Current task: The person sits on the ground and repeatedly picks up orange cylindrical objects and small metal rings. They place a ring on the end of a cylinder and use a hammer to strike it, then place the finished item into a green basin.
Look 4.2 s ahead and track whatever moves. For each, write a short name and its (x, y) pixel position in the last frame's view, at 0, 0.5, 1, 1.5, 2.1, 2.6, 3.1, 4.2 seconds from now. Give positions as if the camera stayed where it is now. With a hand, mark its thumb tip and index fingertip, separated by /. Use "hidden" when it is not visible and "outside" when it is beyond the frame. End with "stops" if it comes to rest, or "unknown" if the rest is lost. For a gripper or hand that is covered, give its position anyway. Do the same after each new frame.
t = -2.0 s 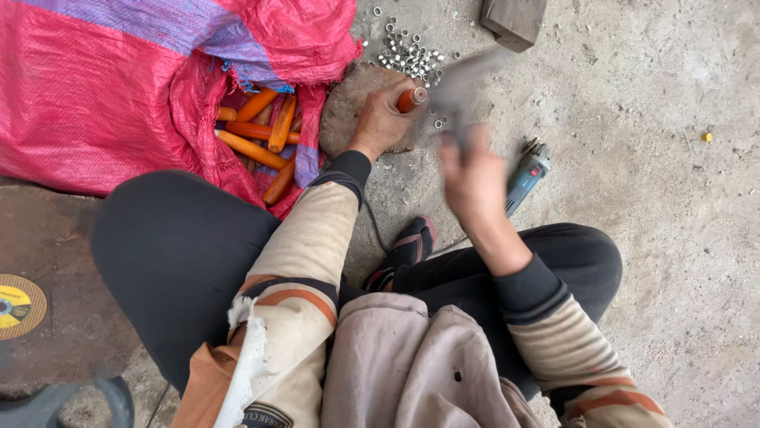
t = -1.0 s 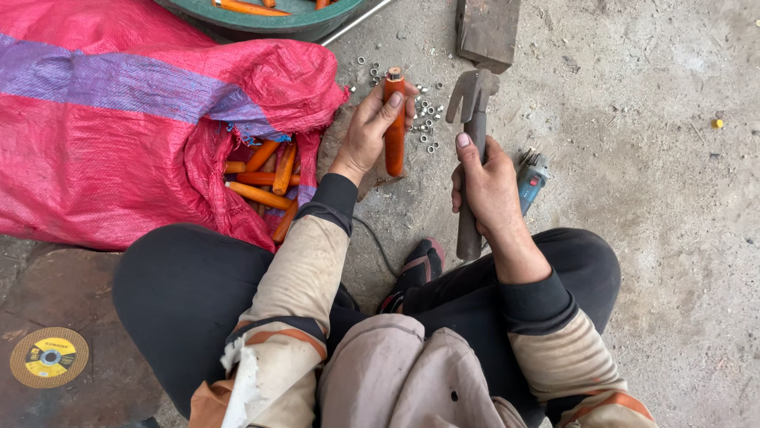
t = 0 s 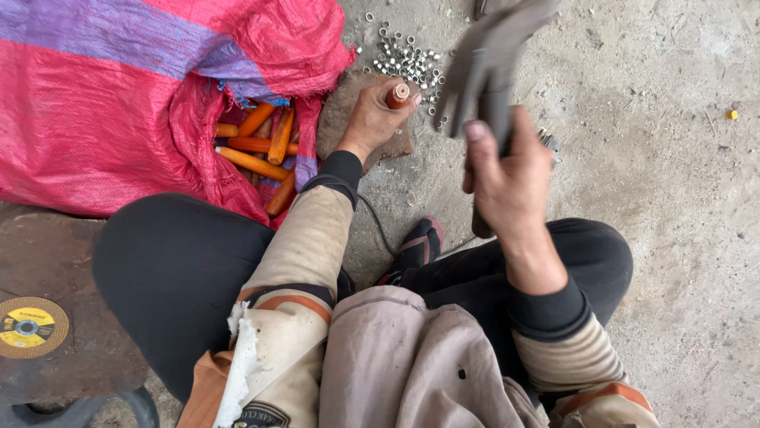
claw hammer: (494, 107) (453, 119) (421, 142) (428, 141) (423, 139) (504, 129) (510, 143) (445, 163)
dark orange wooden handle: (397, 97) (393, 100) hidden hidden hidden (407, 121) (432, 187) (360, 78)
left hand: (415, 103)/(407, 105) (414, 110)/(414, 94) (392, 99)/(397, 88) (402, 118)/(407, 91) (401, 113)/(397, 92) (418, 89)/(434, 91) (425, 125)/(474, 128) (383, 100)/(372, 93)
right hand: (472, 128)/(474, 136) (437, 136)/(459, 141) (404, 161)/(430, 162) (408, 143)/(437, 138) (407, 148)/(430, 142) (510, 92)/(499, 120) (513, 106)/(500, 129) (435, 138)/(431, 153)

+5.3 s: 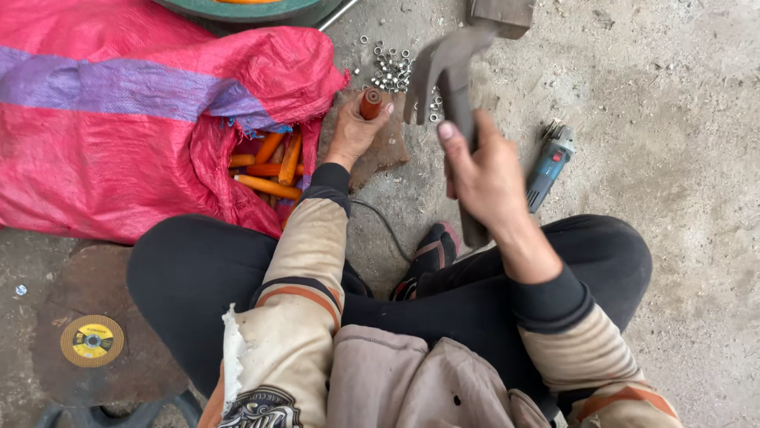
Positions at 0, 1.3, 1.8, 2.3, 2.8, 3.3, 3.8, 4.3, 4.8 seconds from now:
claw hammer: (460, 125) (460, 136) (450, 176) (454, 184) (484, 187) (521, 252) (453, 183) (391, 158) (373, 145)
dark orange wooden handle: (370, 106) (349, 94) (396, 169) (440, 247) (384, 181) (352, 177) (315, 186) outside outside
left hand: (392, 107)/(384, 100) (358, 102)/(357, 80) (390, 147)/(350, 65) (396, 190)/(447, 143) (393, 156)/(397, 131) (369, 170)/(359, 131) (336, 151)/(331, 148) (242, 17)/(246, 24) (288, 200)/(282, 191)
right hand: (441, 127)/(449, 133) (429, 111)/(437, 127) (419, 128)/(418, 146) (419, 134)/(418, 153) (448, 134)/(444, 153) (470, 183)/(446, 200) (420, 165)/(424, 176) (381, 173)/(392, 164) (424, 104)/(426, 112)

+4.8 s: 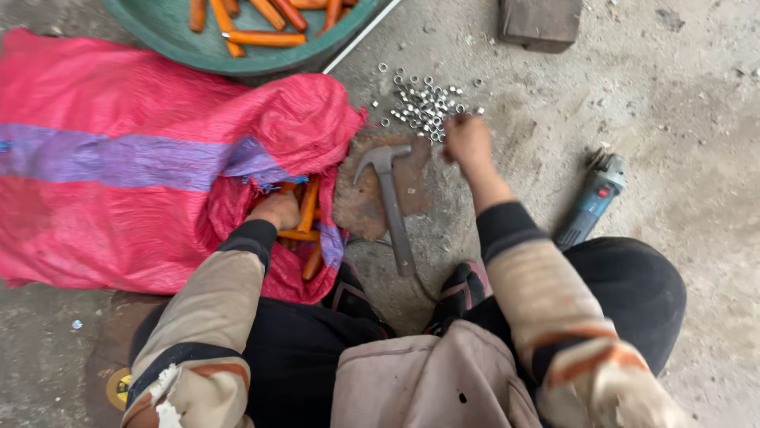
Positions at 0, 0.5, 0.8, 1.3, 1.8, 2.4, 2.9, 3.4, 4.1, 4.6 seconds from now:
claw hammer: (391, 202) (391, 202) (391, 202) (391, 202) (391, 202) (391, 202) (401, 162) (470, 193) (483, 183) (471, 200)
light orange wooden handle: (308, 207) (316, 204) (308, 197) (363, 222) (391, 259) (379, 251) (331, 173) (400, 134) (417, 123) (412, 124)
small metal ring: hidden hidden hidden (419, 201) (456, 253) (441, 255) (300, 126) (405, 122) (422, 112) (417, 113)
left hand: (298, 212)/(292, 200) (322, 200)/(315, 186) (319, 193)/(317, 193) (378, 241)/(366, 208) (409, 281)/(394, 249) (400, 272)/(390, 235) (348, 153)/(341, 149) (423, 134)/(406, 112) (436, 131)/(429, 116) (426, 130)/(420, 103)
right hand: (445, 117)/(447, 124) (431, 132)/(442, 124) (440, 107)/(447, 104) (430, 211)/(425, 183) (464, 263)/(460, 239) (447, 264)/(444, 243) (391, 197)/(420, 153) (468, 215)/(476, 210) (481, 236)/(502, 230) (461, 241)/(485, 233)

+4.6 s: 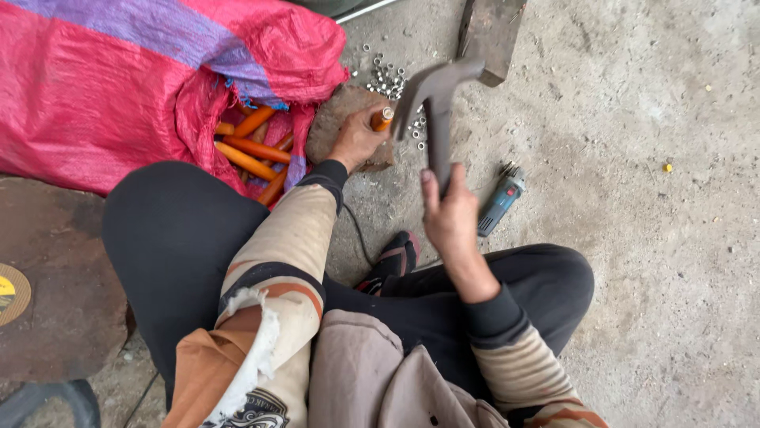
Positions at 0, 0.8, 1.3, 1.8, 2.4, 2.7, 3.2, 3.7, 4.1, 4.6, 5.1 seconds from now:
claw hammer: (439, 143) (422, 164) (512, 170) (491, 181) (456, 202) (541, 191) (521, 197) (508, 195) (530, 195) (503, 194) (430, 198)
light orange wooden handle: (381, 120) (372, 122) (383, 112) (361, 137) (377, 144) (365, 145) (370, 174) (386, 150) (395, 151) (392, 162) (410, 160)
small metal ring: (387, 113) (390, 82) (393, 52) (400, 100) (396, 137) (393, 128) (395, 120) (405, 116) (423, 140) (401, 112) (420, 89)
left hand: (392, 126)/(390, 107) (388, 126)/(370, 105) (375, 66)/(400, 83) (394, 120)/(386, 106) (385, 153)/(389, 122) (384, 147)/(375, 128) (394, 153)/(391, 137) (411, 159)/(404, 144) (403, 162)/(397, 135) (414, 154)/(402, 140) (410, 114)/(417, 126)
right hand: (426, 176)/(438, 183) (413, 184)/(420, 193) (482, 167)/(473, 167) (451, 185)/(449, 188) (431, 185)/(417, 192) (486, 196)/(467, 196) (493, 178)/(471, 195) (472, 185)/(455, 200) (487, 194)/(471, 210) (472, 169)/(455, 195) (398, 175)/(396, 187)

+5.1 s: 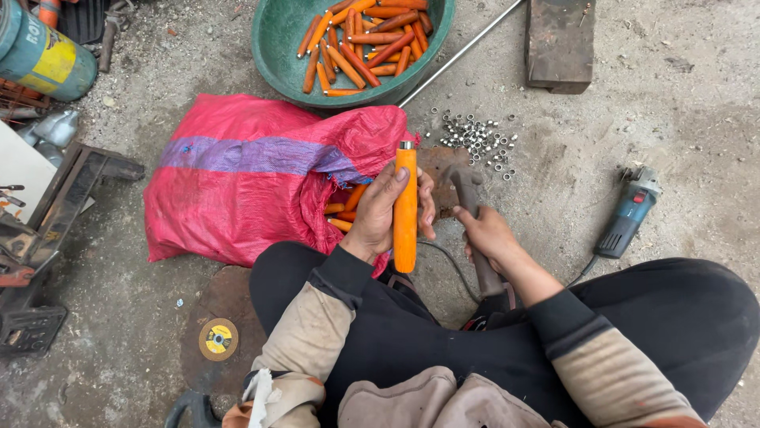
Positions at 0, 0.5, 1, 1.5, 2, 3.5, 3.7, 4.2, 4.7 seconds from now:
claw hammer: (476, 228) (444, 201) (424, 224) (424, 224) (424, 224) (424, 224) (424, 224) (424, 224) hidden
light orange wooden handle: (406, 208) (401, 201) (359, 73) hidden hidden (327, 67) stops
orange wooden handle: hidden hidden hidden hidden (346, 238) (392, 212) (388, 214) (393, 211) (441, 209)
small metal ring: hidden hidden hidden hidden hidden (439, 235) (434, 235) (433, 229) (481, 199)
left hand: (401, 169)/(418, 174) (396, 184)/(404, 188) (336, 91)/(360, 95) (352, 262)/(345, 251) (359, 247)/(363, 224) (358, 195)/(364, 199) (355, 196)/(362, 199) (358, 189)/(367, 196) (455, 234)/(416, 184)
right hand: (456, 210)/(463, 221) (437, 206)/(452, 197) (471, 193)/(476, 199) (476, 187)/(480, 176) (477, 168)/(487, 164) (437, 247)/(441, 227) (433, 245)/(437, 226) (429, 242)/(435, 217) (459, 211)/(475, 196)

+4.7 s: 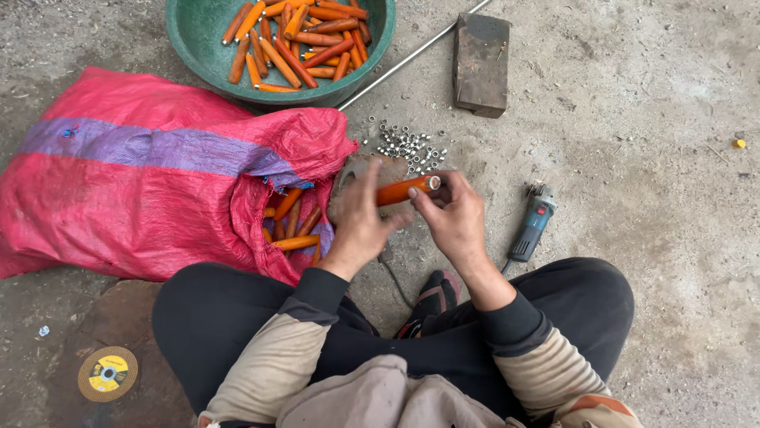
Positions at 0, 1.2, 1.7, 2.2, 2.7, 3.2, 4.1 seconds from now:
claw hammer: hidden (504, 179) (471, 213) (473, 204) (443, 225) (465, 220) (426, 224)
orange wooden handle: (395, 193) (319, 171) (330, 179) (324, 196) (334, 184) (338, 192) (350, 191)
small metal ring: (433, 183) (344, 155) (356, 166) (343, 147) (359, 153) (370, 179) (376, 177)
left hand: (407, 218)/(371, 167) (336, 174)/(322, 165) (356, 177)/(331, 171) (353, 178)/(326, 152) (364, 179)/(342, 156) (358, 195)/(351, 168) (373, 190)/(367, 168)
right hand: (414, 193)/(427, 180) (485, 212)/(476, 202) (445, 234)/(437, 248) (465, 224)/(459, 214) (438, 226)/(432, 221) (460, 220)/(449, 210) (420, 221)/(422, 231)

